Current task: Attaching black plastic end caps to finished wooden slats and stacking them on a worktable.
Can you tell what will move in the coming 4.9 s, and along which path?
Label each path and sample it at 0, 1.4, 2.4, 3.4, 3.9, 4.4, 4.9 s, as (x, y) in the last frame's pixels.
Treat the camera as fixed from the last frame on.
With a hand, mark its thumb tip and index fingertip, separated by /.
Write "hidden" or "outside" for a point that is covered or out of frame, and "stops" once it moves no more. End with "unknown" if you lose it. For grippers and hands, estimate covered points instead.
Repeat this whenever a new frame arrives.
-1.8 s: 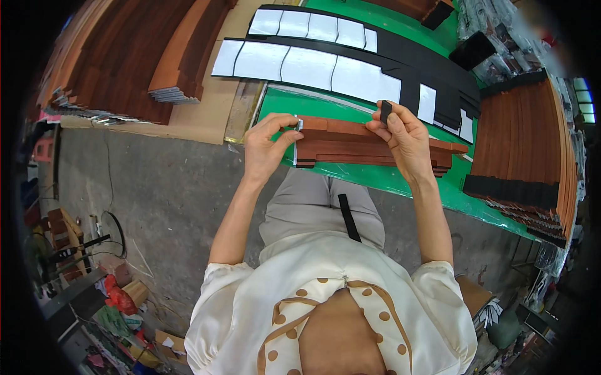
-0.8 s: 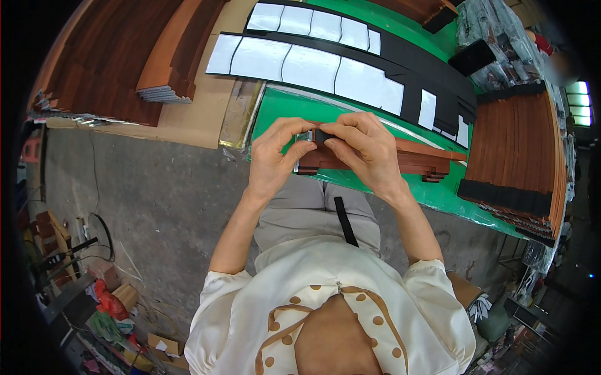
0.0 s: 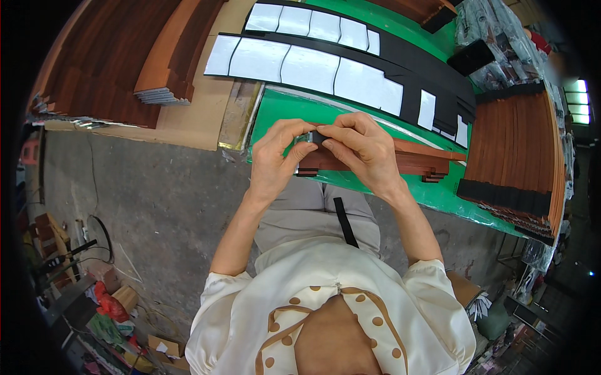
reddish-brown wooden slat: (387, 145) (402, 149) (390, 149) (390, 149) (387, 149) (388, 151) (393, 152)
short black end cap: (316, 137) (320, 137) (330, 137) stops
black end cap strip: hidden hidden (415, 71) (472, 154) (448, 153) stops
left hand: (315, 145)/(311, 126) (296, 143)/(306, 124) (342, 99)/(347, 84) (458, 154)/(459, 138) (438, 157)/(438, 146) (439, 158)/(439, 147) (444, 158)/(443, 148)
right hand: (327, 146)/(323, 130) (434, 110)/(430, 102) (417, 71)/(410, 67) (470, 162)/(474, 152) (454, 160)/(455, 150) stops

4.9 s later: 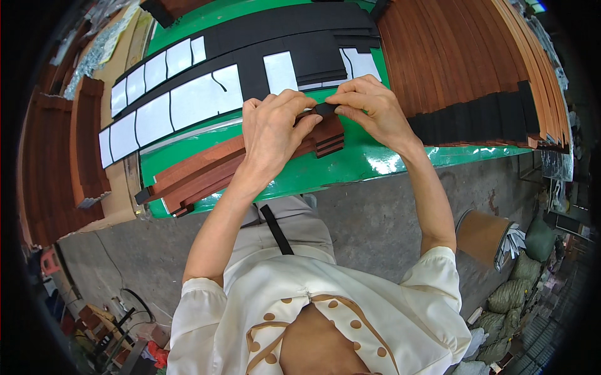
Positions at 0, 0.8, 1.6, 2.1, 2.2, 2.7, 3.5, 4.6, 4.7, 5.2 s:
reddish-brown wooden slat: (240, 153) (242, 151) (251, 136) (235, 155) (236, 154) (216, 157) stops
reddish-brown wooden slat: (77, 141) (77, 141) (77, 141) (77, 141) (77, 141) (77, 141) (77, 141) (204, 177) (211, 178) (225, 158)
black end cap strip: (324, 110) (334, 105) (351, 99) hidden hidden hidden hidden hidden hidden hidden
long black pad sheet with white backing: (221, 92) (221, 92) (221, 92) (221, 92) (221, 92) (228, 92) (220, 79) (198, 84) stops
left hand: (317, 120)/(310, 107) (313, 120)/(320, 105) (143, 200)/(145, 187) (171, 203)/(162, 194) (171, 202)/(162, 192) (137, 160)/(130, 137) (148, 139)/(139, 122) (172, 208)/(184, 185) (165, 201)/(181, 181) (166, 214)/(160, 181)
right hand: (338, 112)/(332, 101) (335, 105)/(332, 95) (364, 90)/(356, 93) (358, 123)/(360, 106) (364, 125)/(365, 109) (330, 101)/(323, 91) (293, 78)/(277, 65) (239, 158)/(211, 149) (248, 159)/(229, 151) (253, 153)/(233, 138)

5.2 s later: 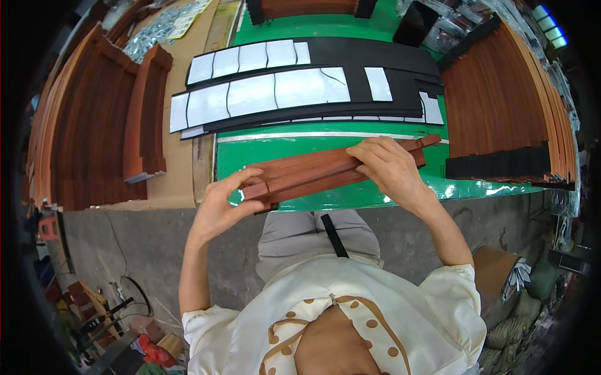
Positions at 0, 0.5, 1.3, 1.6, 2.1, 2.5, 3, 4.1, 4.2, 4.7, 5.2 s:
short black end cap: hidden hidden (311, 23) (292, 73) (266, 166) (264, 206) (253, 197) stops
left hand: (258, 209)/(256, 175) (283, 117)/(287, 97) (295, 94)/(289, 72) (276, 74)/(275, 68) (270, 168)/(270, 160) (260, 208)/(251, 184) (261, 202)/(251, 184) (255, 200)/(256, 191) (256, 202)/(255, 193) (306, 129)/(317, 115) (319, 124)/(337, 108)
right hand: (363, 168)/(354, 151) (325, 54)/(321, 50) (316, 23)/(316, 28) (299, 69)/(299, 68) (290, 173)/(281, 167) (283, 202)/(270, 189) (275, 196)/(262, 184) (284, 195)/(270, 185) (283, 197)/(268, 188) (387, 93)/(381, 89) (361, 102)/(346, 105)

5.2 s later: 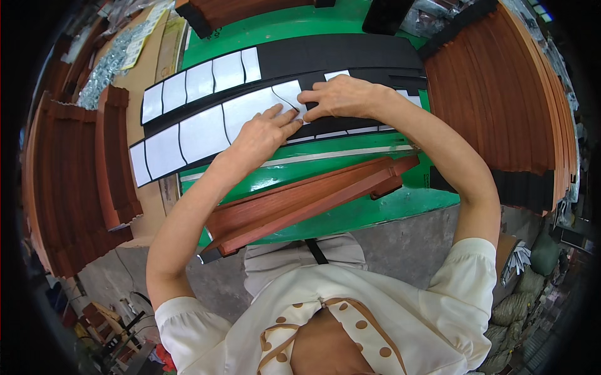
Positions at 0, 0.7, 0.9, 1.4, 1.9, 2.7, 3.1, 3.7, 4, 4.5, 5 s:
reddish-brown wooden slat: (315, 202) (315, 202) (315, 202) (315, 202) (302, 199) (300, 194) (301, 194) (302, 194) (303, 194) (300, 193) (298, 187)
black end cap strip: hidden (347, 101) (361, 159) (379, 235) (406, 167) (392, 162) (392, 161) (398, 158) (397, 157) (393, 156) (399, 145)
left hand: (279, 142)/(298, 121) (306, 133)/(310, 97) (330, 177)/(342, 168) (359, 241)/(370, 238) (381, 186)/(382, 163) (381, 171)/(379, 158) (384, 171)/(381, 161) (383, 169)/(380, 156) (382, 169)/(381, 155) (376, 174)/(394, 159) (342, 220)/(354, 209)
right hand: (323, 111)/(307, 117) (364, 102)/(363, 104) (378, 153)/(372, 153) (389, 235)/(394, 226) (417, 175)/(414, 163) (404, 163)/(400, 153) (404, 162)/(400, 153) (410, 158)/(406, 142) (409, 157)/(406, 143) (399, 151)/(396, 138) (421, 139)/(411, 131)

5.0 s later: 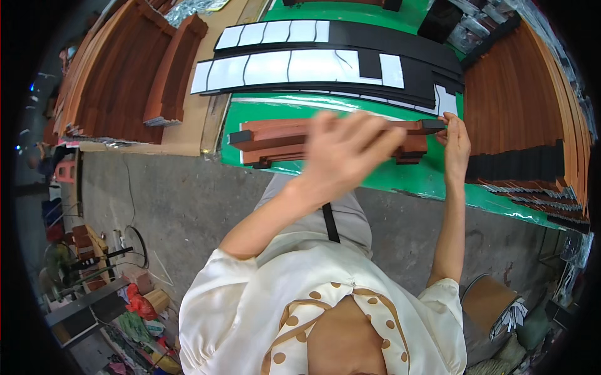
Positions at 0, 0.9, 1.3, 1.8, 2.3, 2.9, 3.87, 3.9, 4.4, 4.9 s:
reddish-brown wooden slat: (163, 68) (163, 68) (172, 65) (163, 60) (326, 119) (341, 131) stops
black end cap strip: hidden hidden hidden hidden hidden hidden (390, 66) (385, 60) (364, 108) (397, 148)
left hand: (372, 146)/(385, 129) (227, 143)/(222, 131) (166, 119)/(173, 101) (147, 96)/(133, 84) (242, 137)/(226, 106) (245, 118)/(248, 77) (292, 86)/(302, 73) (290, 77)/(299, 63) (328, 115)/(336, 107) (385, 149)/(383, 140)
right hand: (452, 121)/(445, 117) (448, 154)/(455, 142) (453, 140)/(456, 129) (438, 135)/(438, 126) (384, 132)/(388, 97) (396, 109)/(395, 88) (402, 61)/(401, 67) (399, 56)/(396, 61) (383, 100)/(380, 97) (408, 162)/(415, 143)

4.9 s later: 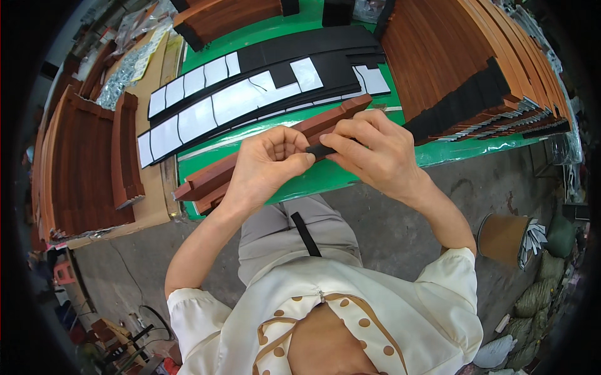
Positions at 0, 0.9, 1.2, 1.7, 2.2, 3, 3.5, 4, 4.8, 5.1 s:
reddish-brown wooden slat: (277, 142) (285, 147) (277, 150) (275, 151) (274, 151) (274, 152) (276, 152) (275, 152) (253, 159) (253, 159)
black end cap strip: (320, 150) (377, 114) (361, 106) (352, 109) (349, 110) (349, 111) (357, 108) (359, 108) (353, 111) (353, 111)
left hand: (309, 157)/(305, 149) (292, 145)/(297, 125) (333, 129)/(327, 109) (338, 122)/(331, 111) (336, 123)/(330, 111) (337, 123)/(331, 111) (340, 122)/(333, 113) (339, 123)/(346, 110) (318, 146)/(322, 124) (173, 175)/(167, 162)
right hand: (338, 158)/(332, 139) (381, 124)/(379, 106) (366, 114)/(358, 101) (360, 115)/(352, 104) (359, 115)/(350, 104) (360, 115)/(351, 105) (369, 110)/(362, 97) (367, 112)/(361, 102) (394, 77)/(392, 67) (284, 54)/(282, 54)

